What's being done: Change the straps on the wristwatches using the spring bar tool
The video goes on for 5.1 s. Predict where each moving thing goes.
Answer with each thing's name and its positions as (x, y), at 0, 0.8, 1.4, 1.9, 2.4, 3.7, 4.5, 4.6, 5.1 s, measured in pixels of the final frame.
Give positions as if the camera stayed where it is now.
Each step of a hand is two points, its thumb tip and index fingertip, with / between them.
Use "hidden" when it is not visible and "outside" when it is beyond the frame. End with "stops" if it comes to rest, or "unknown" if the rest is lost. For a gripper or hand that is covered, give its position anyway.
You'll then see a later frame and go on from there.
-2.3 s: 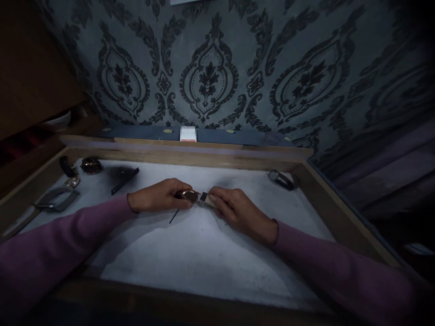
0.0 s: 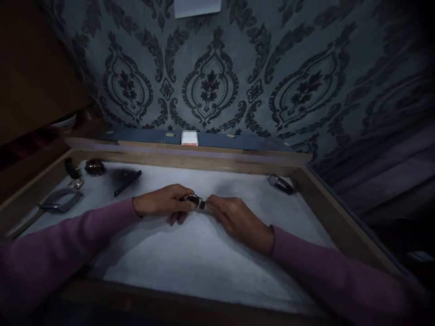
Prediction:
right hand: (210, 206)/(210, 216) (211, 209)/(212, 222) (211, 211)/(209, 222) (208, 206)/(202, 213) (207, 207)/(208, 220) (209, 203)/(200, 208) (208, 204)/(201, 206) (208, 204)/(204, 207) (207, 202)/(208, 213)

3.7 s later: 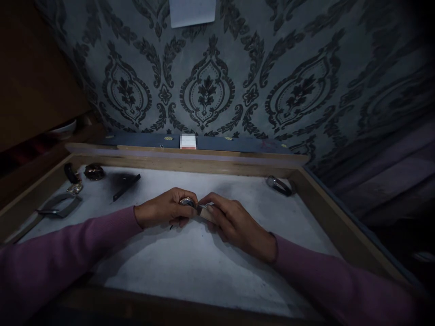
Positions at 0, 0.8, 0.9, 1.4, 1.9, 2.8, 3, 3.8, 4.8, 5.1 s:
right hand: (207, 206)/(198, 211) (206, 207)/(199, 209) (206, 207)/(202, 210) (205, 205)/(206, 216) (205, 205)/(205, 217) (206, 208)/(204, 220) (205, 209)/(204, 221) (205, 212)/(204, 222) (205, 209)/(203, 220) (204, 207)/(201, 217)

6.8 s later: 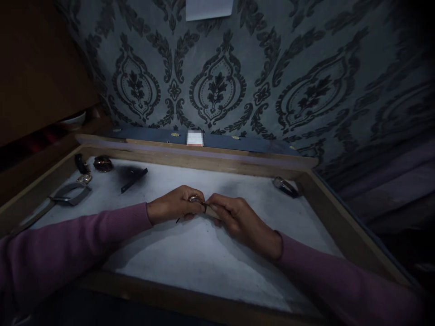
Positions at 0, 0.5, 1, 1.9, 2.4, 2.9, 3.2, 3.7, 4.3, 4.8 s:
right hand: (211, 206)/(208, 218) (212, 207)/(211, 220) (212, 206)/(211, 219) (214, 209)/(214, 220) (218, 211)/(212, 219) (221, 212)/(218, 220) (218, 207)/(215, 218) (217, 204)/(214, 215) (217, 207)/(212, 218) (217, 206)/(210, 213)

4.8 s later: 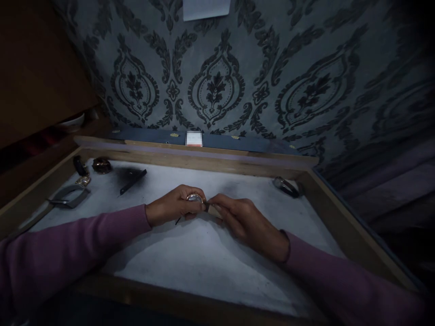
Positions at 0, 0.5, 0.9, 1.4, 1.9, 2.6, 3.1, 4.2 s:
right hand: (216, 207)/(209, 215) (214, 204)/(206, 212) (213, 203)/(207, 213) (214, 205)/(207, 213) (214, 208)/(205, 216) (212, 203)/(205, 209) (212, 201)/(209, 209) (213, 198)/(212, 209)

